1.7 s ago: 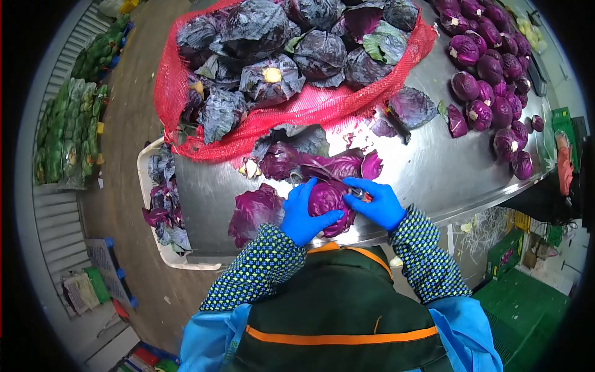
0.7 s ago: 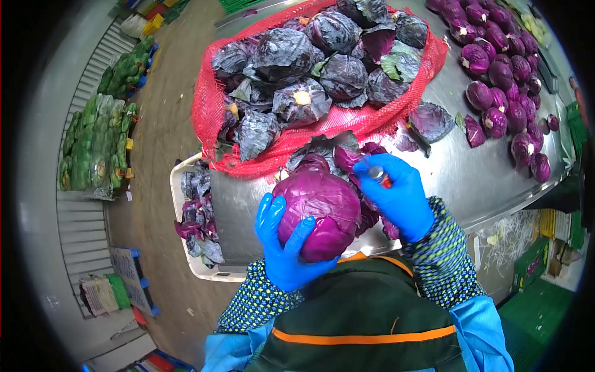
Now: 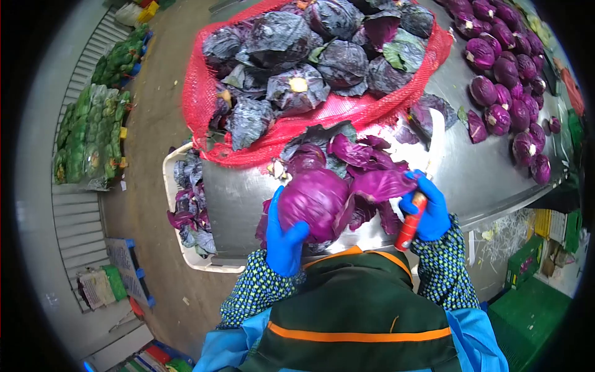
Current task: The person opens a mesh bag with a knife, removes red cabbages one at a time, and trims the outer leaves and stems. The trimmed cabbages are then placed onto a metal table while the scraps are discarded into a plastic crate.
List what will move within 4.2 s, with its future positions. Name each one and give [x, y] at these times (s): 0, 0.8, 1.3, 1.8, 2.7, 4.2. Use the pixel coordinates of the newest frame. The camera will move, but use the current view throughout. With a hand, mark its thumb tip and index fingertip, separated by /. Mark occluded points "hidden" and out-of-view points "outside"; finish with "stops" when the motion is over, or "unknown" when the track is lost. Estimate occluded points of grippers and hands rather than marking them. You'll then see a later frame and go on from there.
curved knife with red handle: [426, 181] [377, 208] [456, 188] [539, 160] [304, 6] [340, 201]
red cabbage: [314, 205] [311, 192] [437, 186] [544, 120] [529, 90] [529, 90]
red cabbage: [278, 39] [278, 39] [278, 39] [278, 39] [278, 39] [318, 202]
bunch of cabbage leaf scraps: [330, 153] [330, 153] [330, 153] [332, 169] [181, 179] [196, 209]
left hand: [305, 226]/[290, 189] [267, 207]/[303, 181] [432, 191]/[432, 189] [391, 204]/[383, 170] [188, 152]/[184, 141] [326, 211]/[296, 177]
right hand: [418, 181]/[409, 176] [357, 206]/[357, 177] [463, 185]/[438, 170] [545, 147]/[541, 137] [272, 36]/[279, 26] [348, 218]/[354, 213]

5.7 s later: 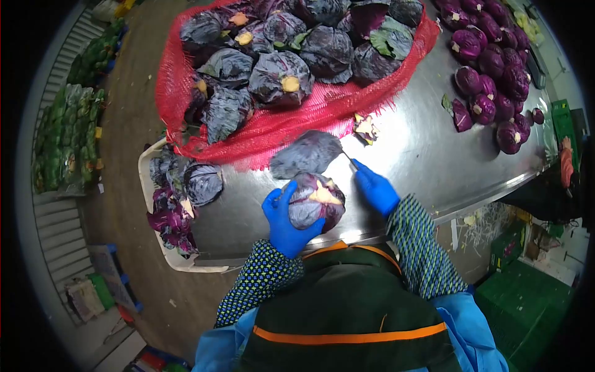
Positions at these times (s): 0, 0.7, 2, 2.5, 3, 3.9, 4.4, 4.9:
curved knife with red handle: [350, 160] [339, 165] [335, 170] [334, 149] [368, 148] [371, 168] [337, 161] [361, 150]
red cabbage: [316, 202] [310, 195] [323, 184] [306, 190] [321, 221] [323, 197] [326, 192] [317, 216]
left hand: [319, 221]/[289, 186] [315, 216]/[286, 183] [335, 204]/[306, 159] [312, 212]/[286, 170] [310, 257]/[285, 192] [332, 219]/[298, 176] [337, 201]/[303, 162] [315, 245]/[290, 183]
right hand: [353, 184]/[348, 166] [334, 189]/[338, 166] [359, 196]/[349, 174] [338, 162]/[338, 158] [356, 166]/[360, 160] [364, 196]/[360, 182] [359, 183]/[346, 162] [351, 165]/[359, 152]

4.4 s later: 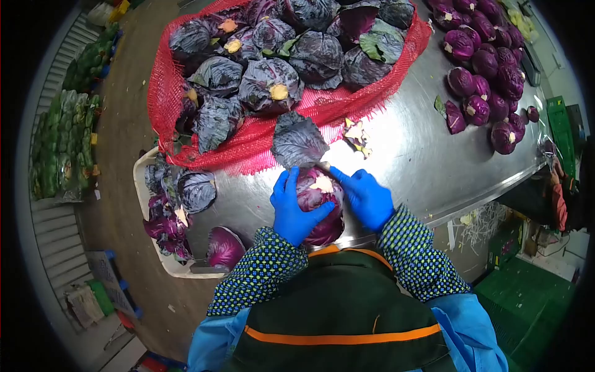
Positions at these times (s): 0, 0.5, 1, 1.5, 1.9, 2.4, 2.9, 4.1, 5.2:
curved knife with red handle: [327, 168] [351, 156] [361, 157] [348, 153] [375, 180] [369, 175] [357, 192] [364, 177] [449, 207]
red cabbage: [316, 200] [305, 226] [305, 224] [276, 206] [286, 210] [336, 208] [347, 202] [310, 204] [472, 167]
left hand: [327, 209]/[293, 170] [305, 253]/[279, 192] [278, 226]/[292, 190] [271, 250]/[222, 183] [278, 184]/[304, 173] [346, 233]/[314, 187] [362, 225]/[333, 180] [324, 247]/[295, 217] [311, 128]/[275, 90]
right hand: [349, 191]/[336, 169] [342, 172]/[350, 158] [355, 180]/[352, 185] [332, 194]/[332, 176] [365, 175]/[351, 172] [374, 214]/[373, 194] [374, 220]/[369, 200] [351, 210]/[345, 188] [475, 187]/[466, 172]

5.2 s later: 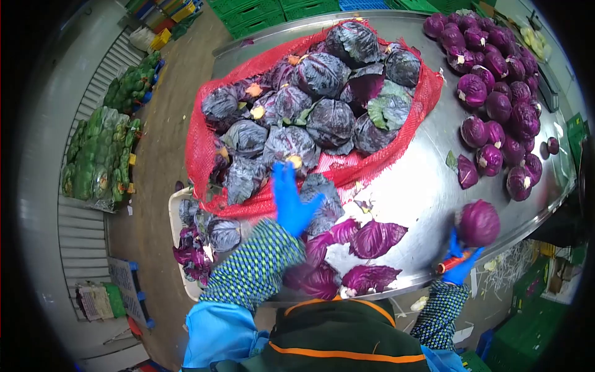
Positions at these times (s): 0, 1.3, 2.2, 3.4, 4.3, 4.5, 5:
curved knife with red handle: [452, 264] [344, 242] [352, 254] [335, 243] [358, 215] [358, 229] [358, 259]
red cabbage: [478, 223] [505, 201] stops
red cabbage: [290, 152] [327, 241] [306, 249] [313, 251] [321, 259] [326, 262] [345, 262]
left hand: [319, 195]/[288, 162] [335, 259]/[314, 216] [294, 269]/[274, 229] [266, 229]/[267, 222] [316, 285]/[318, 247] [328, 286]/[309, 244] [360, 282]/[339, 243]
right hand: [479, 243]/[472, 228] [353, 265]/[356, 250] [340, 260]/[343, 248] [317, 256]/[325, 230] [342, 233]/[348, 206] [358, 278]/[360, 255] [368, 288]/[369, 270]

